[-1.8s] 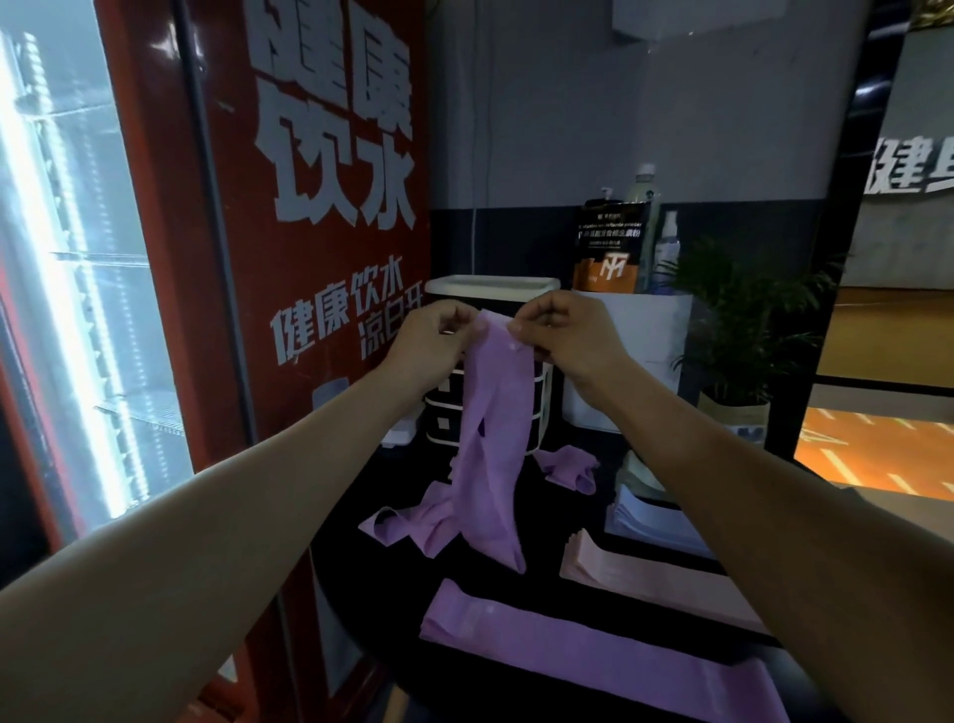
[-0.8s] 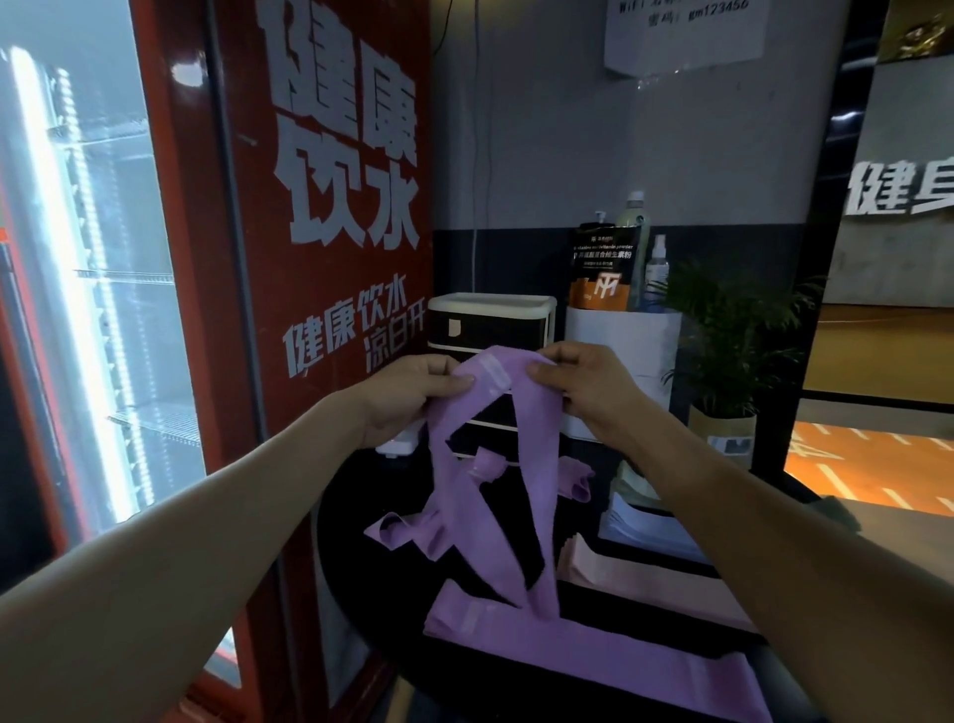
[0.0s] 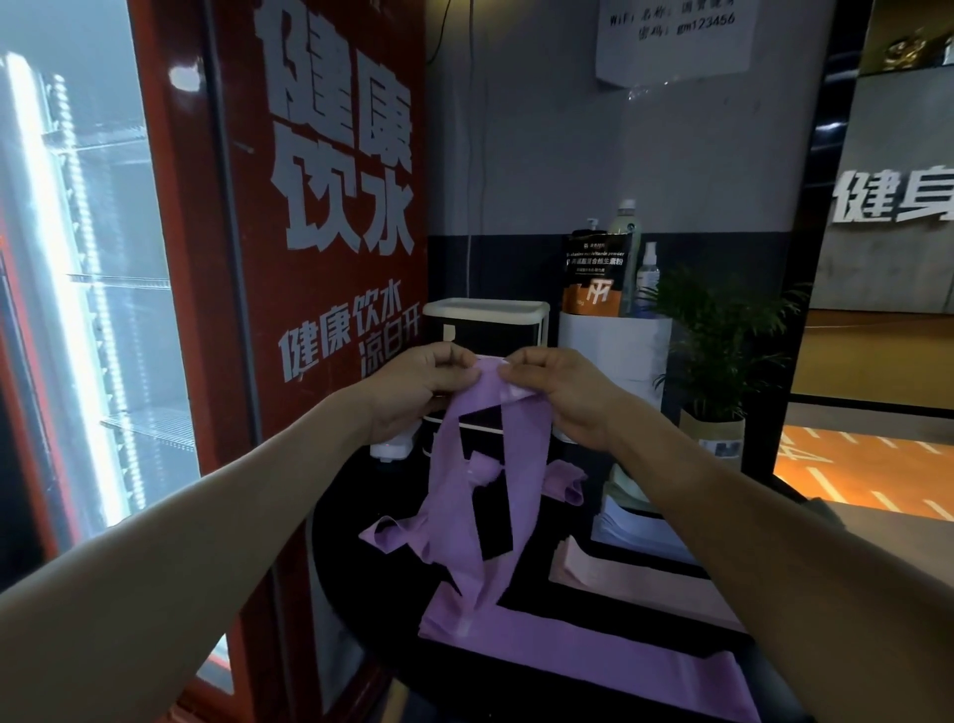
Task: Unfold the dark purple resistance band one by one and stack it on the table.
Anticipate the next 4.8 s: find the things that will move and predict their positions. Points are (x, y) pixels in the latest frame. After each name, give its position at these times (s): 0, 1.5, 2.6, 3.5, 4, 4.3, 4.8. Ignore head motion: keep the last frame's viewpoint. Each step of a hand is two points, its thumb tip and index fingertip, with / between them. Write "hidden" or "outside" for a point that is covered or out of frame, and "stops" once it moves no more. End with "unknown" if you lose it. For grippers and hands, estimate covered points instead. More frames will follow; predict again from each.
purple resistance band: (459, 484) (473, 501) (511, 518) (511, 482) (533, 458) (538, 429) (560, 480)
left hand: (478, 374)/(483, 371) (353, 445)/(351, 440) (505, 465)/(507, 468) (542, 416)/(529, 394) (540, 389)/(550, 383) (554, 450)/(548, 438) (473, 539)/(467, 549)
right hand: (496, 372)/(498, 382) (588, 499)/(603, 517) (546, 431)/(553, 467) (534, 371)/(521, 373) (560, 338)/(552, 339) (592, 305)/(578, 313) (680, 398)/(662, 405)

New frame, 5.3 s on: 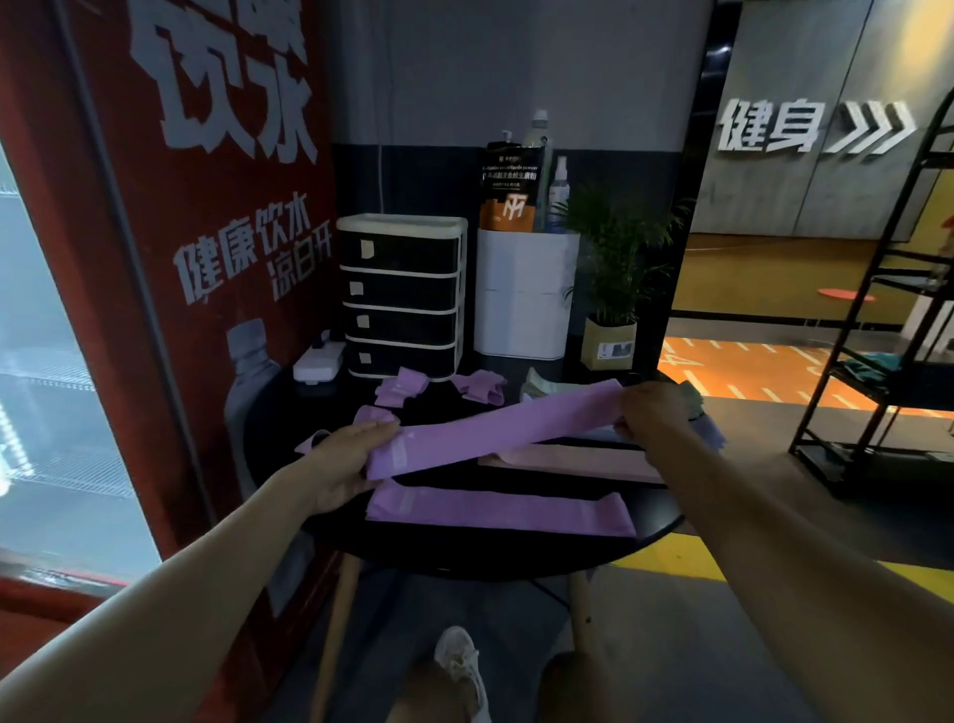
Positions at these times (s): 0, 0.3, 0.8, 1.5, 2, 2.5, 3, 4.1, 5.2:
purple resistance band: (496, 431) (500, 470) (495, 501) (500, 508) (491, 508) (481, 507) (478, 505) (490, 518) (490, 518)
purple resistance band: (365, 419) (365, 419) (365, 419) (365, 419) (365, 419) (365, 419) (365, 419) (361, 394) (419, 306)
left hand: (400, 427)/(412, 431) (405, 459)/(414, 450) (382, 469)/(368, 487) (389, 484)/(372, 489) (389, 485)/(371, 490) (384, 493)/(378, 479) (386, 474)/(375, 476) (317, 419)/(319, 425) (393, 316)/(402, 311)
right hand: (624, 400)/(622, 397) (625, 440)/(624, 436) (638, 488)/(642, 498) (629, 507)/(630, 513) (482, 510)/(489, 479) (471, 519)/(479, 483) (470, 507)/(479, 478) (391, 407)/(388, 409) (412, 287)/(402, 300)

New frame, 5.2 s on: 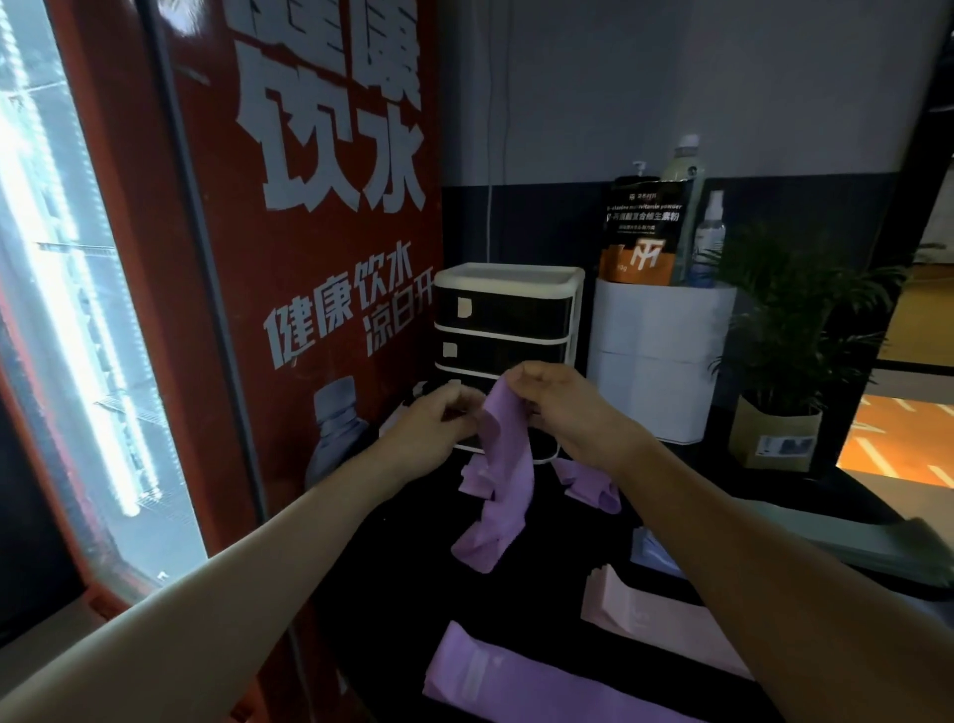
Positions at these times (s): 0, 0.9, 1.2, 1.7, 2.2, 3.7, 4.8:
purple resistance band: (504, 474) (531, 501) (532, 476) (524, 475) (491, 460) (524, 462) (586, 450)
left hand: (481, 411)/(493, 405) (487, 435)/(478, 448) (447, 409)/(451, 419) (442, 398)/(453, 396) (498, 367)/(510, 361) (544, 426)/(545, 438) (621, 334)/(617, 330)
right hand: (508, 376)/(493, 395) (586, 369)/(580, 391) (576, 377)/(560, 391) (568, 409)/(561, 420) (516, 358)/(504, 390) (637, 360)/(636, 370) (613, 316)/(610, 318)

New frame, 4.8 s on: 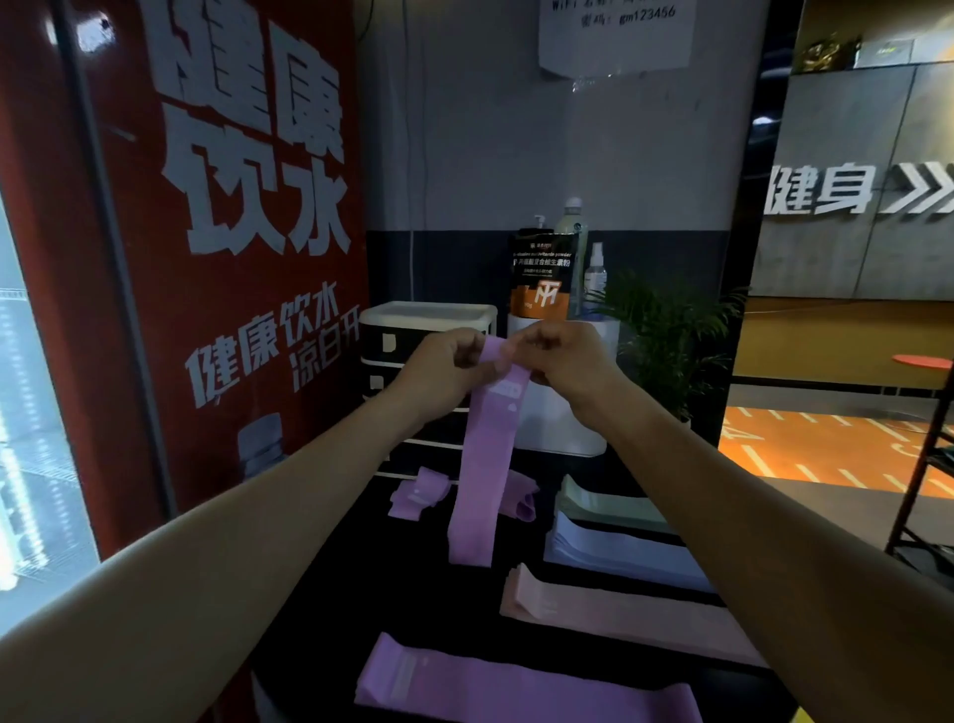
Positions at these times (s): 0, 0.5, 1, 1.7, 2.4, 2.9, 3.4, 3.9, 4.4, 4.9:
purple resistance band: (486, 455) (540, 466) (512, 585) (529, 709) (522, 716) (496, 707) (508, 704) (511, 706) (494, 674) (494, 674)
purple resistance band: (519, 495) (519, 495) (519, 495) (519, 495) (519, 495) (519, 495) (519, 495) (519, 495) (519, 495) (499, 490)
left hand: (511, 360)/(509, 358) (492, 350)/(493, 340) (388, 511)/(389, 506) (371, 658)/(363, 652) (373, 662)/(365, 647) (370, 663)/(355, 644) (411, 719)/(428, 621) (422, 702)/(431, 632) (459, 552)/(462, 524) (457, 515)/(459, 496)
right hand: (505, 346)/(503, 348) (556, 515)/(564, 510) (649, 627)/(659, 640) (686, 684)/(688, 691) (565, 674)/(572, 630) (470, 717)/(490, 652) (479, 722)/(494, 641) (497, 718)/(504, 648) (506, 542)/(505, 521) (510, 496)/(515, 480)

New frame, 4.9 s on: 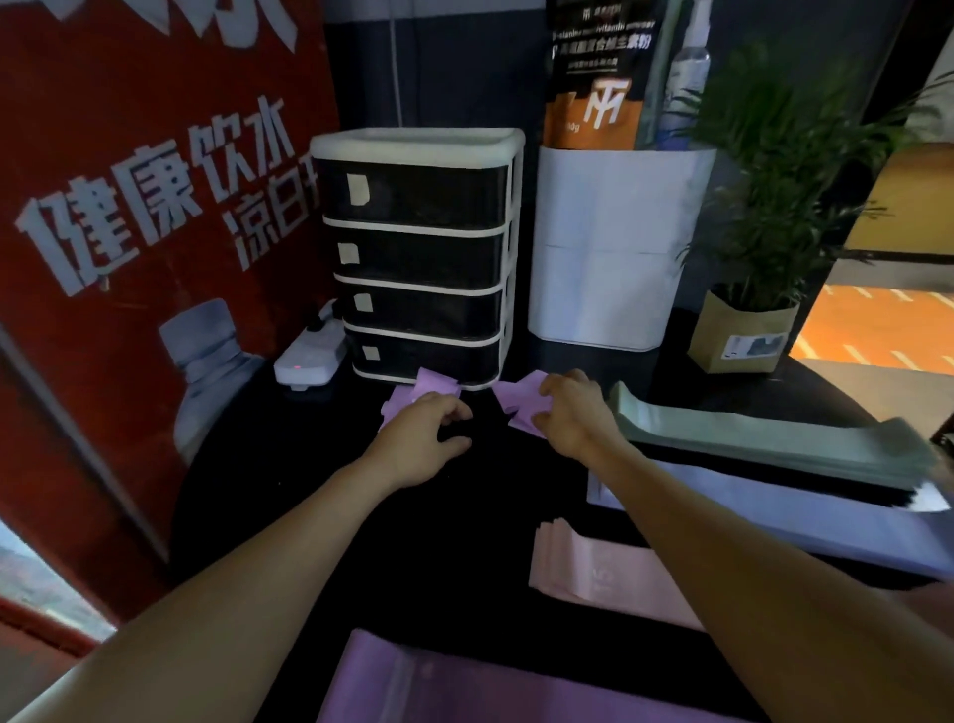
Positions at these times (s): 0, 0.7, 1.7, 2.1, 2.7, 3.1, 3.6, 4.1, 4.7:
purple resistance band: (525, 401) (505, 359) (447, 418) (441, 414) (477, 442) (470, 424) (453, 403) (477, 399) (549, 419)
left hand: (468, 437)/(470, 411) (505, 350)/(488, 311) (350, 270)/(373, 274) (364, 320)/(363, 309) (466, 295)/(483, 312) (448, 254)/(468, 247) (427, 219)/(452, 216) (505, 225)/(502, 205) (618, 427)/(612, 369)
right hand: (540, 411)/(546, 388) (484, 264)/(485, 278) (468, 353)/(493, 336) (562, 308)/(558, 309) (526, 311)/(484, 294) (495, 248)/(488, 262) (478, 165)/(474, 148) (504, 141)/(479, 156) (773, 190)/(733, 210)

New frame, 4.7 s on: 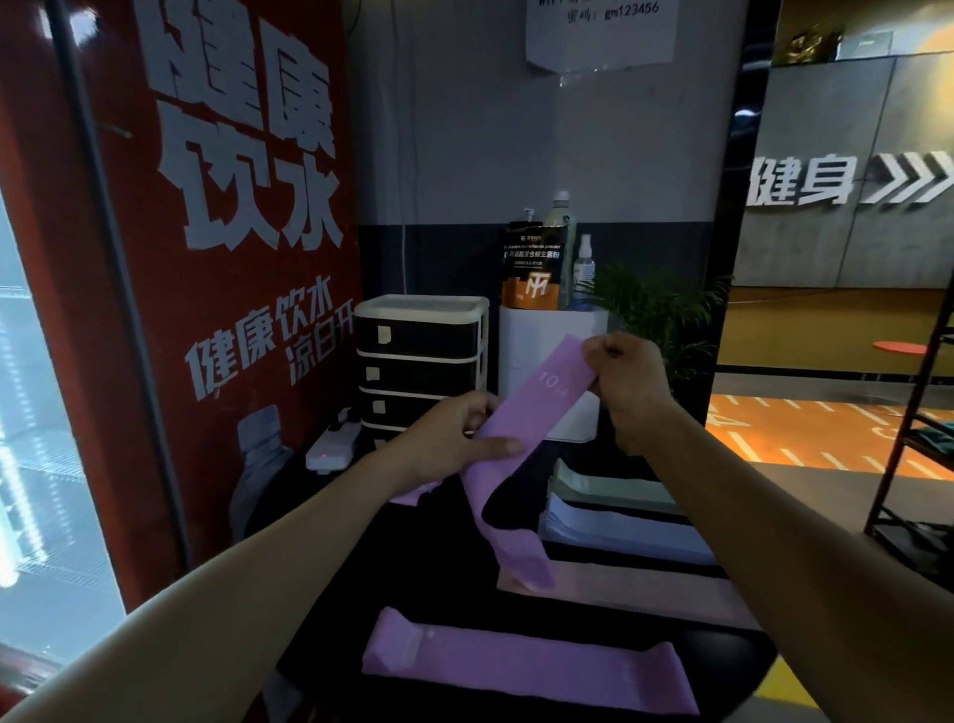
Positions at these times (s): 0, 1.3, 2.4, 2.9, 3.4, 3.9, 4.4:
purple resistance band: (499, 455) (528, 660) (516, 657) (518, 658) (482, 658) stops
left hand: (524, 445)/(523, 423) (395, 613)/(385, 595) (387, 634)/(408, 610) (393, 614)/(399, 602) (406, 514)/(406, 501) (407, 486)/(399, 473) (408, 501)/(401, 484)
right hand: (588, 348)/(573, 356) (697, 663)/(689, 690) (523, 666)/(530, 638) (526, 650)/(529, 617) (466, 518)/(464, 504) (440, 482)/(447, 472) (433, 467)/(430, 469)

